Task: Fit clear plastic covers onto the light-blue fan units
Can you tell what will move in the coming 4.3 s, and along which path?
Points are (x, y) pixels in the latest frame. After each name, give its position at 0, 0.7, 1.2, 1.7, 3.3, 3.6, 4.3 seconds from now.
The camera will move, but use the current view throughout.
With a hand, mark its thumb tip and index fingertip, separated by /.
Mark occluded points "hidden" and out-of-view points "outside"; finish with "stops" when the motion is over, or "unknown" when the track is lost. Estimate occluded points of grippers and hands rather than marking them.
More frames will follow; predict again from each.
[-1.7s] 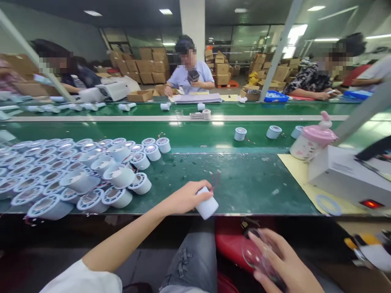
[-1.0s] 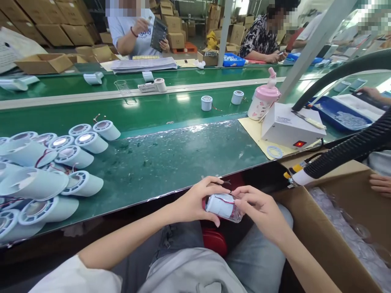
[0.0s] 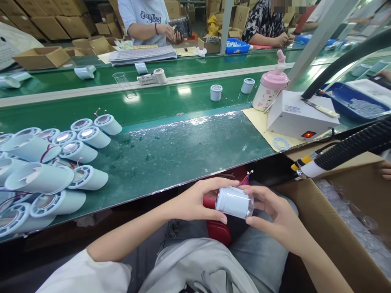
light-blue fan unit: (232, 202) (234, 204) (235, 206) (235, 202) (193, 84) stops
clear plastic cover: (241, 204) (243, 207) (244, 209) (244, 205) (193, 88) stops
right hand: (245, 218)/(243, 195) (249, 199)/(241, 195) (251, 190)/(238, 207) (258, 194)/(244, 192) unknown

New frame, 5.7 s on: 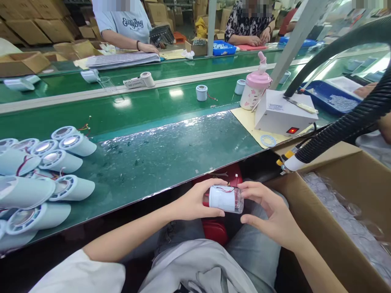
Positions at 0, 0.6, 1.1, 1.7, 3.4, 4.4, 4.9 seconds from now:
light-blue fan unit: (222, 198) (230, 205) (234, 208) (235, 209) (230, 174) (182, 93) (182, 93)
clear plastic cover: (234, 200) (238, 207) (243, 211) (243, 212) (233, 177) (183, 97) (183, 97)
left hand: (227, 218)/(230, 185) (229, 230)/(238, 187) (228, 234)/(243, 191) (228, 234)/(242, 191) (222, 166)/(223, 160) (104, 133)/(91, 129) (121, 152)/(114, 148)
right hand: (240, 213)/(240, 197) (243, 217)/(240, 201) (248, 209)/(242, 199) (249, 193)/(241, 202) (284, 181)/(267, 175) unknown

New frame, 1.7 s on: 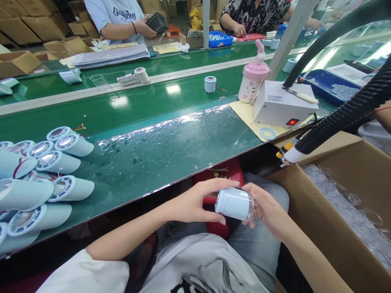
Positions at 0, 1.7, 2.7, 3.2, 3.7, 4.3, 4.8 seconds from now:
light-blue fan unit: (233, 203) (228, 168) (176, 87) stops
clear plastic cover: (242, 206) (232, 172) (178, 91) stops
light-blue fan unit: hidden hidden hidden (115, 153) (201, 177) (212, 191) (224, 190)
clear plastic cover: hidden hidden hidden hidden (245, 197) (237, 186) (237, 194)
left hand: (227, 228)/(241, 185) (221, 161)/(221, 155) (99, 132)/(85, 128) (118, 151)/(111, 147) (203, 159)/(209, 174) (222, 176)/(222, 185) (228, 210)/(234, 179)
right hand: (248, 187)/(241, 196) (283, 174)/(267, 169) unknown

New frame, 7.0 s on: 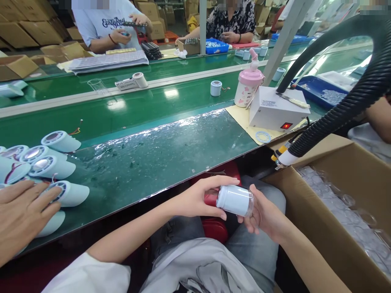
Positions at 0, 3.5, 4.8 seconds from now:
light-blue fan unit: (233, 200) (191, 92) (191, 92)
clear plastic cover: (243, 203) (191, 94) (191, 94)
light-blue fan unit: hidden (198, 194) (222, 194)
clear plastic cover: hidden (248, 210) (231, 196)
left hand: (228, 224)/(241, 183) (200, 167)/(210, 189) (224, 211)/(228, 180)
right hand: (245, 185)/(233, 205) (246, 223)/(234, 197) (234, 209)/(230, 194)

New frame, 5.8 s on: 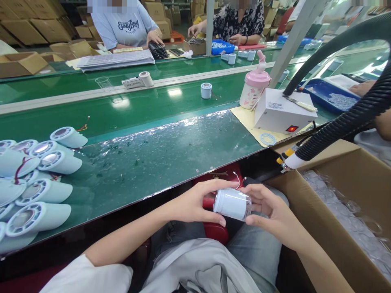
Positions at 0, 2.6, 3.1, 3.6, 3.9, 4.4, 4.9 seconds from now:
light-blue fan unit: (231, 203) hidden hidden (236, 193) (234, 199) (219, 205) (226, 204)
clear plastic cover: hidden hidden hidden hidden (346, 206) (243, 203) (242, 204)
right hand: (243, 217)/(241, 193) outside (349, 214)/(349, 215) unknown

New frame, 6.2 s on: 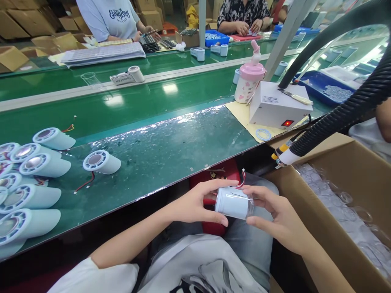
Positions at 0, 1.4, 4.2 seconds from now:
light-blue fan unit: (232, 203) (232, 203) (152, 91)
clear plastic cover: (241, 205) (242, 206) (153, 94)
light-blue fan unit: (101, 162) (101, 162) (192, 181)
left hand: (230, 230)/(240, 184) (228, 230)/(240, 189) (190, 165)/(200, 173)
right hand: (245, 217)/(242, 194) (243, 187)/(233, 211) (234, 198)/(225, 182)

